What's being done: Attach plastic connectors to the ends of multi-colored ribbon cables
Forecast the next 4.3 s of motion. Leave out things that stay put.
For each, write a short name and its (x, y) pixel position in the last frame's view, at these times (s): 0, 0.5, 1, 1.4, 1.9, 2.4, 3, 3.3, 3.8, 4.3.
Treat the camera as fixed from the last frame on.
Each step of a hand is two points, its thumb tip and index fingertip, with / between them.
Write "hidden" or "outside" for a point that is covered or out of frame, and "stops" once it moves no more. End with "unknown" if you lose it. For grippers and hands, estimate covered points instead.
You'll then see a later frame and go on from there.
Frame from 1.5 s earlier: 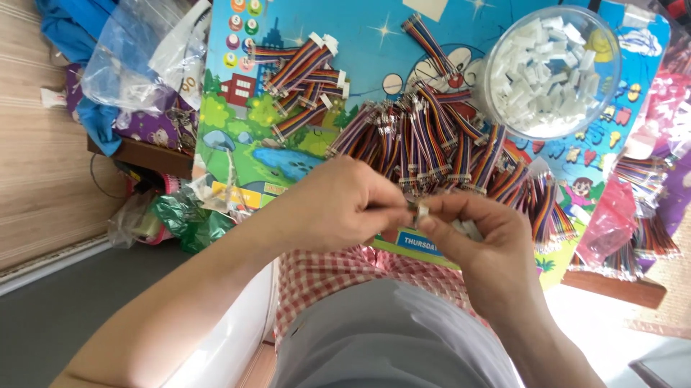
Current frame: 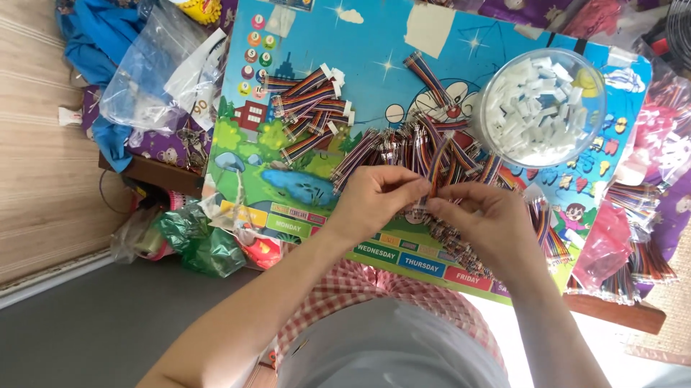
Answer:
multi-colored ribbon cable: (434, 179) (426, 188) (405, 207) (399, 230) (395, 237) (399, 244) (380, 254) (373, 255) (379, 250) (383, 249)
white plastic connector: hidden hidden hidden hidden (419, 220) (422, 240) (417, 248) stops
handful of white plastic connectors: hidden (459, 251) (452, 242) (448, 236) (442, 228) hidden hidden hidden (453, 250) (455, 250)
left hand: (428, 185)/(433, 190) (425, 205)/(422, 209) (414, 193)/(432, 191) (428, 221)/(434, 227) (412, 238)/(411, 254) (410, 252)/(415, 263) (402, 261)/(398, 274) (403, 259)/(395, 273) (402, 257)/(391, 270) (406, 258)/(399, 265)
right hand: (430, 205)/(435, 197) (441, 220)/(457, 266) (412, 255)/(392, 249) (441, 203)/(421, 204) (438, 228)/(426, 195) (423, 244)/(407, 237) (429, 259)/(416, 235) stops

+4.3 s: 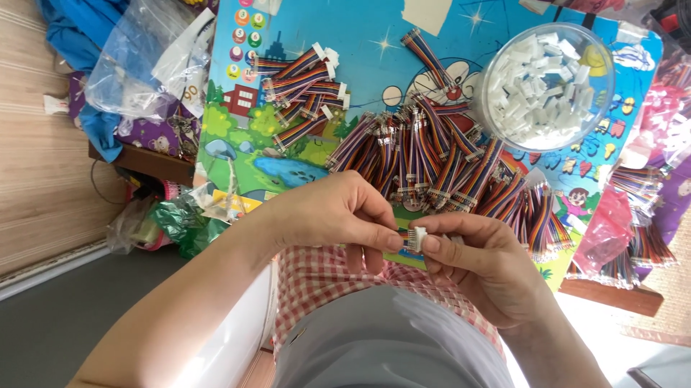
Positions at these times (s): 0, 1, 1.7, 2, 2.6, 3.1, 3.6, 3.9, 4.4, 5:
multi-colored ribbon cable: (380, 240) (395, 224) (393, 229) (392, 227) (396, 228) (402, 223) (403, 224) (403, 222) (326, 95) (326, 91)
white plastic connector: (419, 238) (416, 219) (407, 229) (407, 225) (408, 227) (418, 219) (416, 223) (415, 221) (347, 97) (358, 87)
handful of white plastic connectors: (455, 239) (451, 236) (446, 242) (444, 239) (446, 241) (451, 234) (449, 235) (447, 235) (514, 215) (476, 234)
left hand: (404, 250)/(397, 257) (406, 230)/(392, 250) (395, 226)/(373, 251) (395, 228)/(373, 255) (398, 233)/(380, 246) (401, 215)/(396, 214) (394, 223)/(398, 221) (392, 225)/(396, 217) (336, 109)/(330, 106) (436, 181)/(451, 175)
right hand: (430, 247)/(419, 228) (418, 230)/(415, 215) (407, 236)/(406, 223) (408, 231)/(405, 220) (411, 238)/(407, 223) (419, 230)/(417, 217) (419, 229)/(417, 216) (419, 230)/(417, 217) (515, 183)/(494, 183) (471, 197)/(442, 206)

